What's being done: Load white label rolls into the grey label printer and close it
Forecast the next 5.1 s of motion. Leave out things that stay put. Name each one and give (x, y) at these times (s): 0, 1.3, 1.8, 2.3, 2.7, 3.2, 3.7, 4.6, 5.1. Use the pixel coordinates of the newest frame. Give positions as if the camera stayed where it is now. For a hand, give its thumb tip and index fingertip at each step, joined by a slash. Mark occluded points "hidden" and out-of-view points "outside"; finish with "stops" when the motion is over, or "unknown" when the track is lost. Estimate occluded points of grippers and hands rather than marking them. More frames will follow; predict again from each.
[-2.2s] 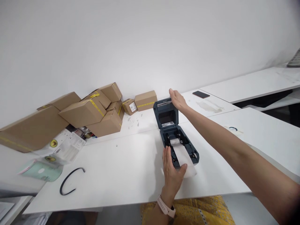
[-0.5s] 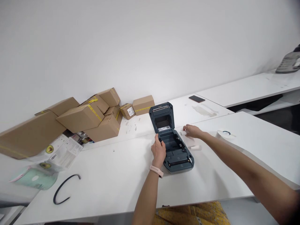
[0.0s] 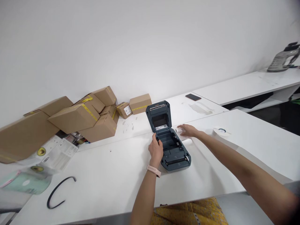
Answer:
large white label roll: (221, 134) (221, 134) (224, 134) (190, 139) (162, 143) (164, 144) stops
left hand: (159, 140)/(155, 134) (159, 140)/(156, 134) (160, 140)/(157, 134) (159, 141)/(155, 134) (157, 141)/(152, 135) (158, 141)/(153, 131) (159, 143)/(161, 139) (159, 142)/(161, 136) (160, 141)/(160, 135)

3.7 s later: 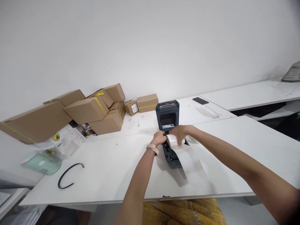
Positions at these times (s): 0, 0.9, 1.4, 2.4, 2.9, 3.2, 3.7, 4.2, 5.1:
grey label printer: (172, 141) (174, 141) (174, 141) (175, 140) (179, 141) (179, 144) stops
left hand: (166, 139)/(168, 136) (166, 139)/(167, 134) (166, 138)/(166, 133) (158, 107)/(154, 105) (168, 149)/(163, 137) (171, 154)/(164, 144) (171, 153)/(162, 148) (171, 153)/(164, 148) (175, 160)/(165, 147)
right hand: (181, 146)/(171, 138) (175, 147)/(168, 135) (174, 146)/(168, 135) (182, 98)/(173, 102) (194, 142)/(188, 131) (195, 150)/(189, 141) (192, 148)/(191, 142) (192, 149)/(190, 142) (182, 157)/(179, 147)

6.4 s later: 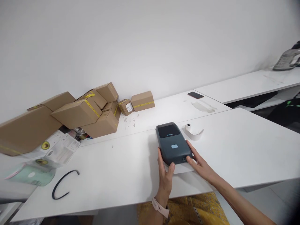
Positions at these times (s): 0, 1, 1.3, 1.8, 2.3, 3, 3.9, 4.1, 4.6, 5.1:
grey label printer: (173, 144) (174, 141) (172, 139) (169, 136) (170, 138) (170, 136) (170, 140) (171, 139) stops
large white label roll: (169, 138) (169, 138) (169, 138) (169, 138) (168, 138) (169, 138) (168, 133) (175, 125) (211, 136) (214, 129)
left hand: (172, 162)/(159, 149) (169, 158)/(159, 147) (164, 156)/(162, 147) (164, 156)/(160, 147) (161, 136)/(154, 131) (161, 137)/(159, 134) (159, 137)/(155, 132) (157, 137)/(155, 133) (167, 135)/(157, 129) (168, 135)/(158, 129)
right hand: (187, 155)/(187, 141) (183, 142)/(184, 127) (174, 111)/(173, 108) (162, 94)/(167, 100) (171, 143)/(165, 132) (165, 123)/(163, 118) (172, 138)/(165, 128) (177, 135)/(173, 119) (222, 141)/(205, 131) (216, 138)/(207, 125)

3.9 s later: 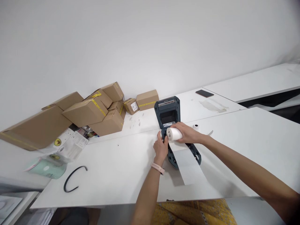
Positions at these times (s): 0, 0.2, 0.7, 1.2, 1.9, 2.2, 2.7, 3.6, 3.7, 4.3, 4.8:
small white label roll: (195, 128) (195, 128) (195, 128) (195, 128) (195, 128) (198, 128) (197, 128) (192, 146) (212, 151) (171, 138) (172, 139)
large white label roll: (174, 134) (182, 127) (223, 139) (227, 132) (236, 134) stops
left hand: (165, 137)/(160, 132) (162, 138)/(160, 133) (173, 136)/(163, 130) (174, 136)/(163, 129) (174, 136)/(164, 129) (168, 138)/(161, 128) (167, 138)/(162, 129) (167, 139)/(161, 129) (167, 139)/(161, 130) (166, 141)/(160, 130) (169, 140)/(159, 128)
right hand: (178, 139)/(171, 129) (184, 136)/(180, 120) (235, 144)/(215, 133) (227, 140)/(217, 126) (231, 123)/(224, 115) (201, 130)/(194, 126) (200, 129)/(200, 125) (216, 157)/(196, 145) (214, 162)/(195, 150) (179, 140)/(176, 139) (178, 139)/(175, 138)

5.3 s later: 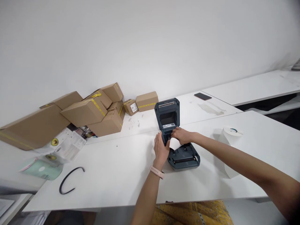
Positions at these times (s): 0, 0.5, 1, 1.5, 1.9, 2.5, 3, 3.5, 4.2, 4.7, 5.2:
grey label printer: (176, 140) (176, 138) (176, 138) (179, 142) (180, 145) (180, 147) (180, 147) (180, 146) (181, 146) (180, 148) (179, 146)
left hand: (167, 142)/(163, 133) (181, 155)/(182, 151) (186, 165)/(190, 165) (185, 165)/(191, 165) (187, 169)/(193, 167) (188, 175)/(192, 174) (188, 178)/(191, 174) (177, 152)/(164, 144) (173, 161)/(170, 155) (174, 163)/(166, 152) (180, 162)/(164, 148)
right hand: (178, 142)/(174, 141) (185, 152)/(181, 152) (185, 105)/(181, 100) (184, 120)/(177, 116) (196, 157)/(188, 147) (197, 162)/(189, 154) (197, 164)/(190, 156) (201, 163)/(191, 153) (210, 162)/(206, 156) (194, 159)/(187, 150) (186, 158)/(181, 149)

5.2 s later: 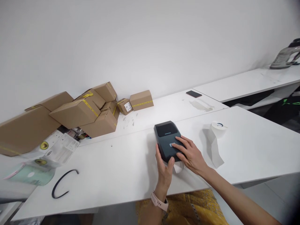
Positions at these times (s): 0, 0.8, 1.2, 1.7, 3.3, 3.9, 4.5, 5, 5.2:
grey label printer: (171, 142) (170, 140) (170, 138) (170, 138) (168, 138) (168, 136) stops
small white label roll: (168, 139) (168, 139) (168, 139) (168, 139) (167, 141) (196, 127) (189, 132) stops
left hand: (171, 156)/(157, 145) (176, 158)/(156, 144) (168, 150)/(157, 139) (161, 135)/(153, 129) (158, 135)/(152, 128) stops
right hand: (177, 153)/(172, 145) (178, 137)/(173, 131) (172, 107)/(167, 112) (177, 113)/(175, 110) (168, 138)/(167, 140) (199, 127)/(196, 121) (190, 134)/(186, 129) (228, 131)/(228, 120) (216, 133)/(216, 124)

